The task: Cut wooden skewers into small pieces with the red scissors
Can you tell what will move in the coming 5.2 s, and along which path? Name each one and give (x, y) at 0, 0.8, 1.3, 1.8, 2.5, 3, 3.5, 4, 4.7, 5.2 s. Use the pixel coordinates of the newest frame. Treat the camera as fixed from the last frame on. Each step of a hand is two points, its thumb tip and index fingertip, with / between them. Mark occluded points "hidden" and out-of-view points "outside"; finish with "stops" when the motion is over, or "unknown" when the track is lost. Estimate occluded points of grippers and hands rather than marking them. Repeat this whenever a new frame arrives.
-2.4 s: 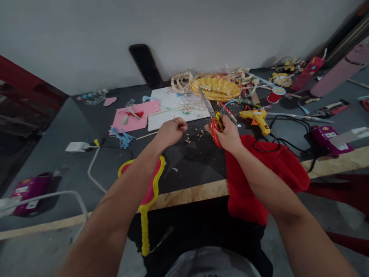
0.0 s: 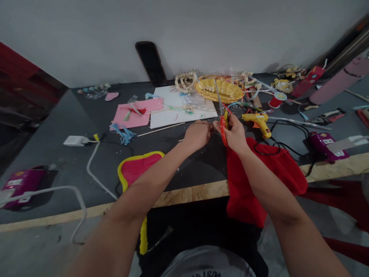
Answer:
red and yellow handled scissors: (223, 118) (200, 136) (200, 137) (203, 131) (208, 127) (204, 131) (201, 136) (201, 136) (206, 128) (202, 134)
short wooden skewer: (181, 140) (181, 132) (181, 133) (182, 132) (184, 132) (185, 131) (183, 133) stops
left hand: (209, 133)/(210, 134) (184, 131)/(179, 125) (186, 133)/(179, 123) (185, 131)/(177, 126) (189, 142)/(192, 142) (185, 130)/(184, 131) (185, 132)/(183, 132) (183, 131)/(175, 128) (181, 128)/(181, 125) (180, 129)/(177, 127)
right hand: (213, 123)/(221, 122) (199, 147)/(206, 138) (198, 148)/(205, 137) (199, 141)/(211, 139) (204, 137)/(215, 135) (200, 143)/(211, 138) (199, 146)/(206, 135) (199, 145)/(206, 136) (201, 139)/(214, 138) (199, 146)/(208, 138)

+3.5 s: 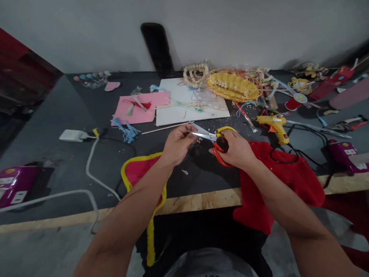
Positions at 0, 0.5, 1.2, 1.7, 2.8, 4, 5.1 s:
red and yellow handled scissors: (213, 138) (213, 138) (221, 130) (215, 136) (223, 128) (214, 138) (213, 139)
left hand: (199, 134)/(196, 133) (198, 133)/(188, 129) (196, 130)/(195, 126) (195, 131)/(191, 128) (191, 140)/(193, 138) (199, 133)/(197, 132) (204, 138)/(200, 134)
right hand: (211, 149)/(219, 137) (212, 148)/(219, 138) (215, 141)/(228, 141) (211, 149)/(221, 141) (216, 141)/(229, 138) (212, 149)/(220, 141) (209, 151)/(219, 139)

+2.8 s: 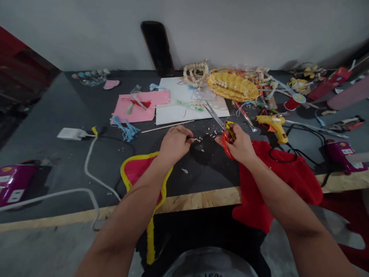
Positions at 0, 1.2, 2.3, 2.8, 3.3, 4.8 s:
red and yellow handled scissors: (223, 127) (214, 137) stops
short wooden skewer: (192, 138) (194, 131) (198, 133) stops
left hand: (191, 139)/(193, 137) (199, 132)/(197, 130) (204, 136)/(200, 133) (203, 135)/(198, 133) (203, 138)/(201, 136) (204, 137)/(200, 132)
right hand: (216, 140)/(229, 137) (212, 148)/(219, 140) (209, 150)/(219, 137) (208, 151)/(218, 138) stops

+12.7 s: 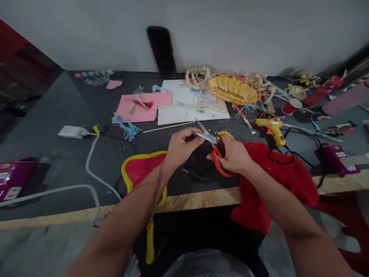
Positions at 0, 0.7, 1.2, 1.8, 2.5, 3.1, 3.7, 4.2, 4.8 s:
right hand: (208, 154)/(218, 142) (209, 155)/(217, 137) (209, 154)/(217, 135) (208, 157)/(212, 133) (206, 157)/(210, 133) (207, 155)/(211, 136) (207, 154)/(211, 132) (206, 157)/(211, 132) (206, 157)/(209, 136)

